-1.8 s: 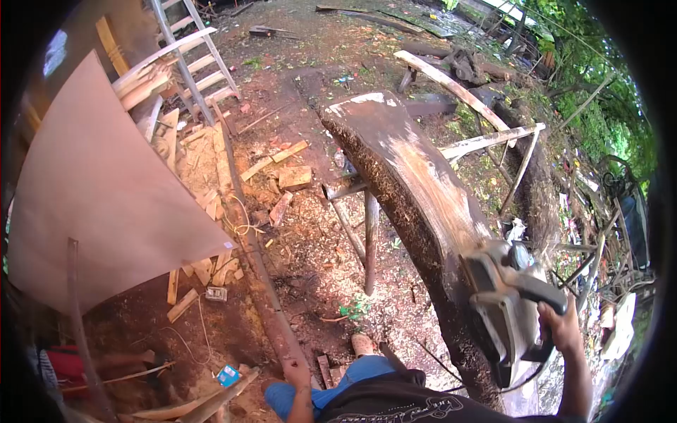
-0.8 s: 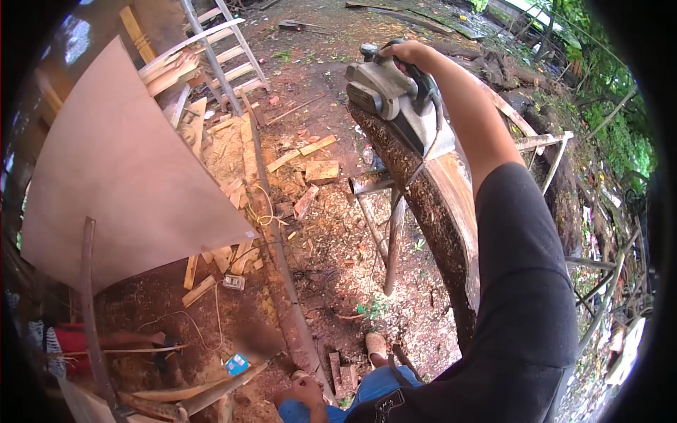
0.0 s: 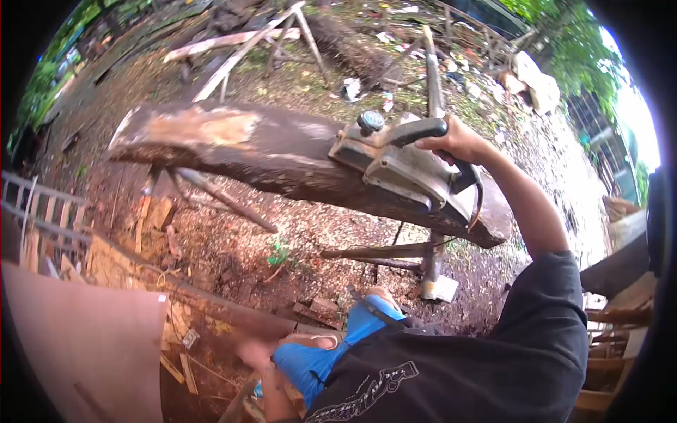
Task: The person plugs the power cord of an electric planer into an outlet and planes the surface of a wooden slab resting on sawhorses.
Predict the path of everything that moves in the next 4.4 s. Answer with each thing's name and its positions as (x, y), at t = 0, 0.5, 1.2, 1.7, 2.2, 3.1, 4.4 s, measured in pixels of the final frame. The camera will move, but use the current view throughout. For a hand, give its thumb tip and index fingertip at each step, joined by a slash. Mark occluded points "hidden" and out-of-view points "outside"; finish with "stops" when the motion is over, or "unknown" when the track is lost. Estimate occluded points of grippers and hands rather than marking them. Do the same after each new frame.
grey electric planer with dark handle and cord: (402, 167) (474, 191) (248, 118) (446, 192) (484, 206) (228, 141) (226, 155)
left hand: (249, 338)/(251, 338) (304, 335)/(309, 336) (331, 348)/(333, 349) (353, 332)/(351, 336) (351, 319)/(351, 325) (343, 346)/(341, 346) (160, 131)/(157, 130)
right hand: (415, 144)/(423, 143) (503, 180)/(510, 168) (210, 71)/(236, 85) (441, 141)/(452, 166) (513, 185)/(518, 203) (185, 94)/(201, 109) (177, 116)/(202, 127)

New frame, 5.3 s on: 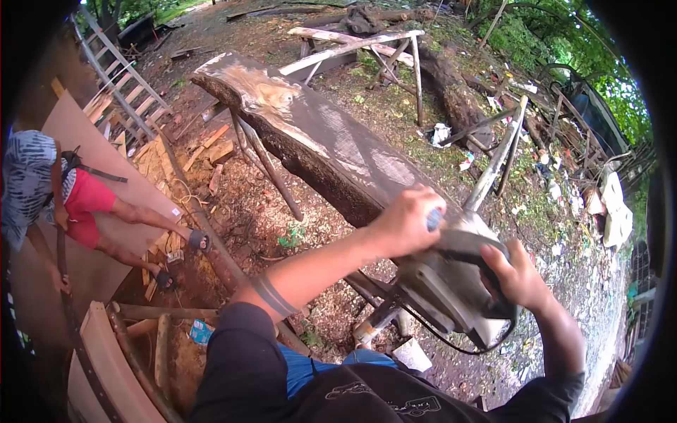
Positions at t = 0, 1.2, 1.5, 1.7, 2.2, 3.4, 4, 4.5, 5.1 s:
grey electric planer with dark handle and cord: (455, 275) (258, 91) (307, 149) (383, 219) (275, 128) (338, 182) (239, 104) (231, 79) (370, 178)
left hand: (443, 223)/(438, 216) (238, 317)/(235, 315) (268, 325)/(264, 324) (286, 323)/(283, 321) (277, 257)/(275, 257) (262, 316)/(259, 314) (265, 281)/(265, 285) (255, 297)/(253, 298) (284, 223)/(280, 216)
right hand: (485, 246)/(492, 274) (236, 47)/(245, 60) (297, 82)/(316, 111) (397, 165)/(417, 178) (289, 91)/(306, 114) (364, 126)/(375, 154) (236, 58)/(251, 74) (214, 41)/(220, 55) (377, 115)/(397, 157)

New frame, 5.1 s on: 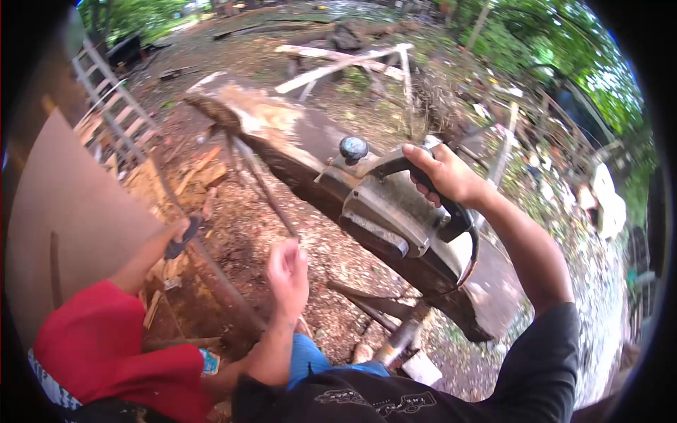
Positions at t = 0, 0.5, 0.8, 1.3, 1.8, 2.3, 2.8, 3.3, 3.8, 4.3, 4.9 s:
grey electric planer with dark handle and cord: (398, 206) (452, 230) (391, 181) (278, 111) (279, 104) (380, 182) (488, 273) (511, 301) (510, 289) (516, 301) (511, 304)
left hand: (304, 255)/(299, 247) (459, 208)/(465, 176) (407, 160)/(413, 133) (269, 78)/(261, 62) (244, 232)/(239, 224) (269, 360)/(265, 355) (297, 343)/(293, 337) (308, 340)/(303, 335) (302, 343)/(298, 337) (310, 356)/(307, 350) (304, 358)/(303, 354)
right hand: (404, 142)/(422, 183) (474, 160)/(467, 212) (411, 112)/(411, 165) (270, 53)/(285, 80) (260, 70)/(273, 75) (384, 150)/(388, 149) (520, 267)/(519, 241) (550, 301)/(550, 261) (553, 276)/(541, 256) (555, 278)/(542, 268) (553, 276)/(541, 272)

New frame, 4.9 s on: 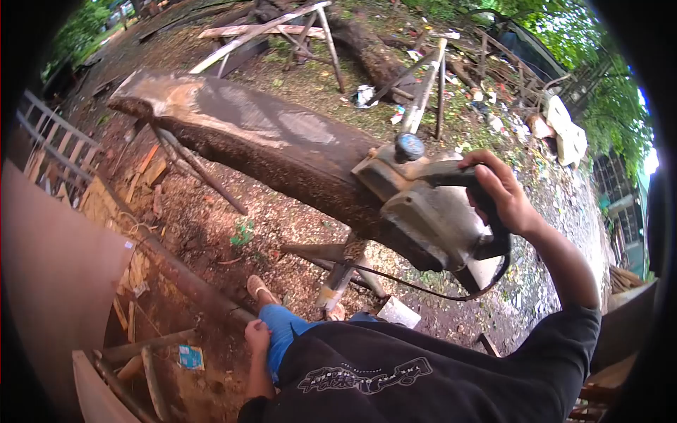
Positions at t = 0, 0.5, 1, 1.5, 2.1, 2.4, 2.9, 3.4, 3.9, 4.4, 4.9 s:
grey electric planer with dark handle and cord: (434, 209) (434, 198) (435, 203) (436, 206) (393, 182) (277, 118) (183, 91) (221, 92) (402, 184) (248, 114) (178, 101)
left hand: (262, 323)/(260, 320) (255, 316)/(254, 313) (260, 322)/(259, 318) (260, 323)/(260, 322) (246, 321)/(247, 321) (236, 314)/(238, 315) (199, 290)/(201, 291) (190, 76)/(185, 50) (409, 156)/(421, 138) (249, 83)/(255, 75) (159, 69)/(152, 71)
right hand: (479, 165)/(464, 167) (475, 150)/(475, 186) (468, 197)/(469, 197) (465, 199)/(466, 193) (422, 134)/(436, 145) (288, 82)/(313, 90) (170, 61)/(188, 60) (213, 77)/(216, 56) (446, 194)/(447, 156) (273, 103)/(276, 80) (163, 73)/(171, 61)

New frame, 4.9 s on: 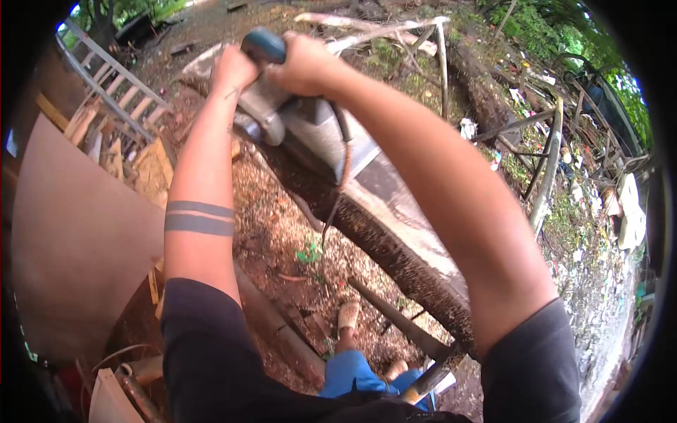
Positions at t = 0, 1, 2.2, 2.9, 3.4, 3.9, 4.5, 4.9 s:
grey electric planer with dark handle and cord: (291, 118) (563, 353) (552, 358) (514, 314) (300, 131) (543, 376) (540, 365) (349, 176)
left hand: (263, 57)/(250, 56) (580, 323)/(580, 316) (568, 310)/(570, 302) (501, 257)/(507, 240) (271, 69)/(262, 63) (547, 341)/(555, 328) (533, 338)/(554, 316) (300, 96)/(292, 88)
right hand: (276, 72)/(289, 53) (585, 364)/(598, 337) (572, 355)/(575, 338) (537, 318)/(541, 300) (306, 109)/(319, 94) (562, 375)/(566, 357) (553, 377)/(562, 355) (385, 172)/(392, 154)

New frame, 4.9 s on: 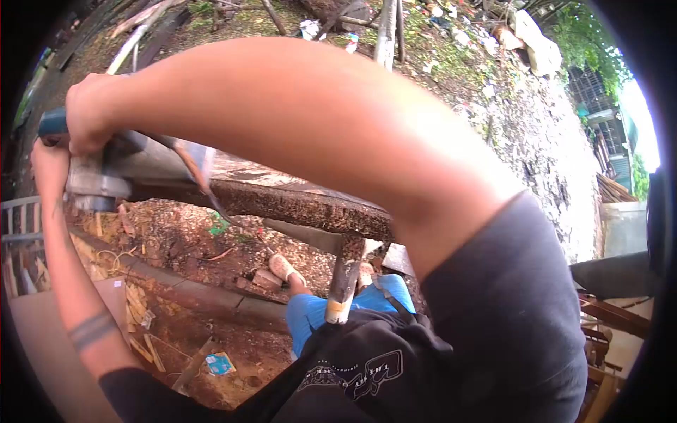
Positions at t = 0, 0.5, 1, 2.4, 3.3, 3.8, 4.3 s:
grey electric planer with dark handle and cord: (111, 159) (392, 173) (448, 160) (249, 149) (59, 120) (67, 118) (155, 130)
left hand: (65, 135)/(61, 133) (335, 90)/(323, 83) (460, 107)/(454, 94) (222, 109)/(208, 87) (47, 102)/(47, 102) (52, 101)/(51, 98) (143, 101)/(138, 79)
right hand: (86, 150)/(100, 126) (439, 152)/(419, 116) (520, 162)/(515, 127) (342, 112)/(336, 66) (45, 109)/(53, 97) (46, 115)/(62, 95) (203, 113)/(218, 73)

